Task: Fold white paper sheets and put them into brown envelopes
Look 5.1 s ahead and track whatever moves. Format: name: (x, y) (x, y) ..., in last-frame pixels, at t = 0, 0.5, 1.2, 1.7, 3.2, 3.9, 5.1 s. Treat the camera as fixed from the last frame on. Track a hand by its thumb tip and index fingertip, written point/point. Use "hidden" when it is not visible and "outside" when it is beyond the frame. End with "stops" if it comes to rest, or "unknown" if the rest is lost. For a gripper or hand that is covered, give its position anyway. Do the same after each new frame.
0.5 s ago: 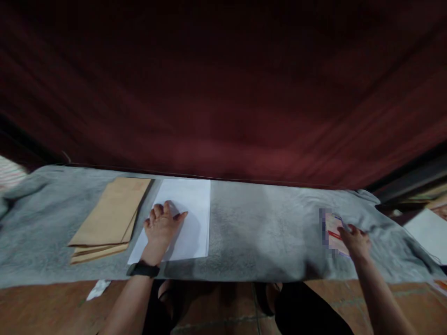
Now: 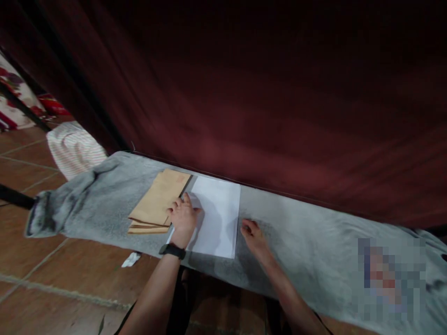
white paper sheet: (212, 214) (205, 210) (244, 224) (272, 226) (274, 231) stops
left hand: (196, 208)/(185, 196) (188, 200)/(186, 198) (244, 204)/(237, 203) (258, 214)/(251, 211) (259, 230)/(261, 218) (274, 248)/(271, 229) (254, 267)/(269, 253)
right hand: (242, 230)/(240, 224) (233, 225)/(229, 223) (270, 218)/(255, 222) (296, 232)/(292, 229) (272, 242)/(271, 226) (290, 248)/(289, 232) (296, 284)/(289, 252)

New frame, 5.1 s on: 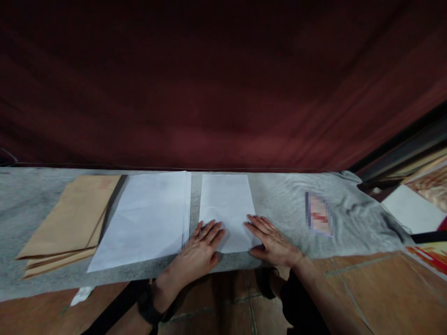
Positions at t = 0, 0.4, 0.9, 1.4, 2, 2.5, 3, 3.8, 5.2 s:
white paper sheet: (227, 210) (228, 210) (227, 223) (228, 214) (227, 206) (225, 204) stops
left hand: (211, 254)/(226, 234) (211, 242)/(220, 237) (205, 258)/(215, 245) (208, 238)/(210, 235) (206, 215)/(202, 224) (203, 210)/(198, 220) (203, 206)/(201, 214) (203, 203)/(199, 206) (227, 205)/(222, 193)
right hand: (254, 253)/(245, 226) (252, 252)/(240, 232) (254, 247)/(247, 244) (253, 231)/(255, 237) (249, 210)/(248, 217) (249, 206)/(249, 211) (249, 203)/(250, 205) (248, 199)/(252, 199) (225, 210)/(222, 196)

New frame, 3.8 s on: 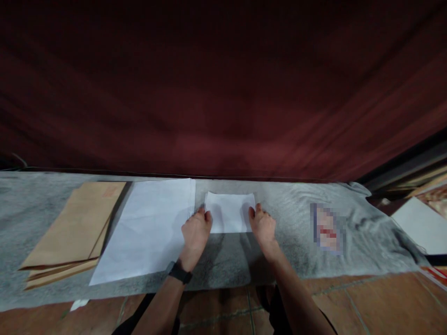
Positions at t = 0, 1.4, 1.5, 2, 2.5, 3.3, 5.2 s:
left hand: (207, 214)/(203, 216) (232, 216)/(226, 202) (229, 216)/(222, 202) (216, 216)/(208, 203) (226, 225)/(228, 207) (216, 220)/(210, 206) unknown
right hand: (252, 210)/(257, 210) (229, 221)/(226, 206) (230, 219)/(228, 205) (250, 213)/(252, 200) (226, 218)/(226, 205) (248, 217)/(251, 204) (239, 220)/(240, 208)

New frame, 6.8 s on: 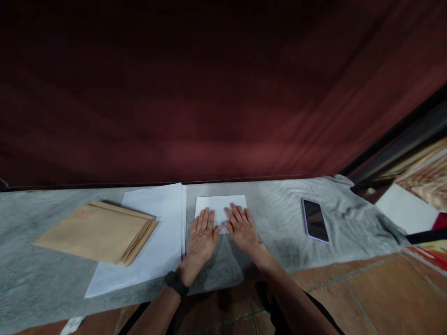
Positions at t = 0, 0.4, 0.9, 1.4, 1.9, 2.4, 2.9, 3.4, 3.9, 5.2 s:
white paper sheet: (221, 214) (221, 214) (221, 214) (221, 214) (223, 215) (220, 199) (225, 209) (224, 222) stops
left hand: (219, 227)/(215, 213) (213, 222)/(210, 208) (218, 214)/(216, 201) (210, 220)/(203, 207) (203, 222)/(197, 209) (201, 207)/(203, 200) (216, 223)/(209, 209) (207, 223)/(194, 201) (204, 227)/(204, 208) (225, 246)/(219, 225)
right hand: (227, 224)/(226, 210) (240, 216)/(241, 204) (225, 215)/(226, 203) (239, 216)/(242, 203) (222, 238)/(222, 218) (229, 212)/(223, 205) (246, 209)/(243, 207) (250, 223)/(248, 217) (253, 224)/(250, 213) (232, 237)/(232, 220)

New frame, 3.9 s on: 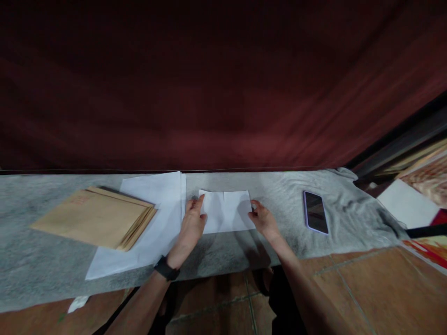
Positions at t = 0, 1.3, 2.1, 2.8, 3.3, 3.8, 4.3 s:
left hand: (202, 215)/(203, 196) (224, 234)/(217, 214) (218, 220)/(217, 204) (217, 211)/(215, 197) (212, 213)/(206, 198) (209, 215)/(203, 199) (222, 236)/(221, 217)
right hand: (252, 214)/(249, 203) (230, 226)/(231, 209) (232, 212)/(232, 199) (225, 209)/(227, 196) (235, 209)/(238, 195) (247, 209)/(249, 196) (228, 234)/(228, 215)

